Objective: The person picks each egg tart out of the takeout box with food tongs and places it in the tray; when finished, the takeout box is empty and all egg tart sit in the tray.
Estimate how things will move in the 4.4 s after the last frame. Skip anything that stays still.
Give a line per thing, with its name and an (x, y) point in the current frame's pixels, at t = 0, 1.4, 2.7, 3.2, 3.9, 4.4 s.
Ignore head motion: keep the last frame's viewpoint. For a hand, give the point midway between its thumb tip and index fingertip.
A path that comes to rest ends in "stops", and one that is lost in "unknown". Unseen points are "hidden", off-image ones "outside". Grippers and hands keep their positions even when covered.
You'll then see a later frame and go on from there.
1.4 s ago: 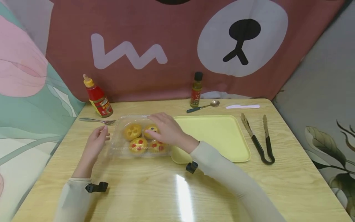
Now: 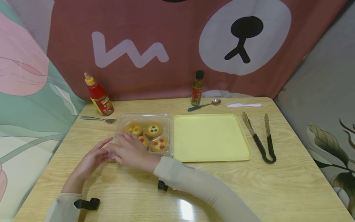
left hand: (111, 143) (111, 148) (111, 147) (114, 146) (118, 146) (119, 145)
right hand: (111, 153) (111, 153) (110, 143) (112, 143) (123, 138) (146, 137)

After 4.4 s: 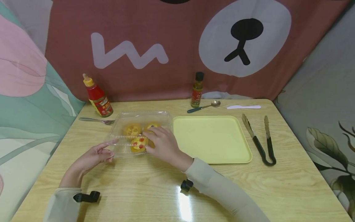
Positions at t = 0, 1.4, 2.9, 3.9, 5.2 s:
clear hinged plastic takeout box: (141, 130) (142, 120) (145, 129) stops
left hand: (118, 147) (116, 148) (115, 150) (120, 131) (120, 131)
right hand: (145, 139) (172, 99) (174, 113) (225, 118) (262, 135)

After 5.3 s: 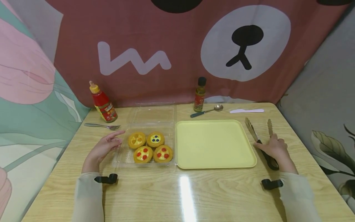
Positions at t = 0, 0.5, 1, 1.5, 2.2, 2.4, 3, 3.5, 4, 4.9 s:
metal tongs with black handle: (265, 143) (264, 141) (259, 126) (244, 122) (197, 124) (186, 127) (163, 135) (156, 138) (154, 140) (159, 136)
right hand: (267, 140) (266, 139) (263, 124) (245, 118) (199, 125) (187, 127) (164, 136) (156, 139) (153, 144) (158, 138)

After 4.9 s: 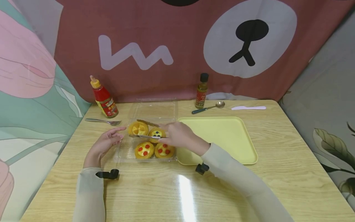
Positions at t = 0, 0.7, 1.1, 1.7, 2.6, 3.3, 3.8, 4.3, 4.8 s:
metal tongs with black handle: (161, 131) (202, 124) (215, 130) (215, 130) (217, 126) (199, 125) (184, 129) (177, 133) (176, 134)
egg tart with orange fruit pieces: (138, 129) (182, 117) (197, 124) stops
right hand: (159, 134) (202, 126) (217, 131) (217, 132) (220, 128) (200, 128) (187, 132) (179, 134) (177, 136)

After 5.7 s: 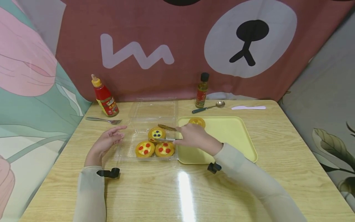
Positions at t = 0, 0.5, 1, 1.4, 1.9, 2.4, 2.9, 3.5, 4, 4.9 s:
metal tongs with black handle: (175, 134) (173, 135) (173, 135) (173, 134) (179, 130) (202, 123) (227, 123) (241, 128) (242, 131) (244, 130)
egg tart with blueberries: (157, 134) (156, 135) (155, 135) (155, 133) (157, 126) (180, 116) (206, 116) (220, 120) (222, 124) (220, 125)
right hand: (175, 136) (173, 136) (173, 137) (173, 136) (180, 133) (204, 126) (228, 126) (243, 129) (244, 132) (245, 131)

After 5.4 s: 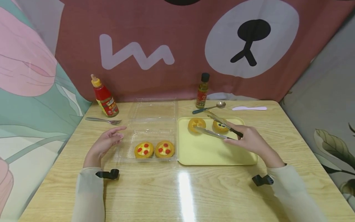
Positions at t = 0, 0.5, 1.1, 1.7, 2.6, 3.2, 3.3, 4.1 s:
metal tongs with black handle: (226, 131) (205, 132) (184, 135) (173, 142) (166, 144) (165, 145) (165, 145) (170, 141)
right hand: (228, 132) (207, 133) (185, 136) (173, 142) (166, 144) (165, 146) (166, 146) (171, 142)

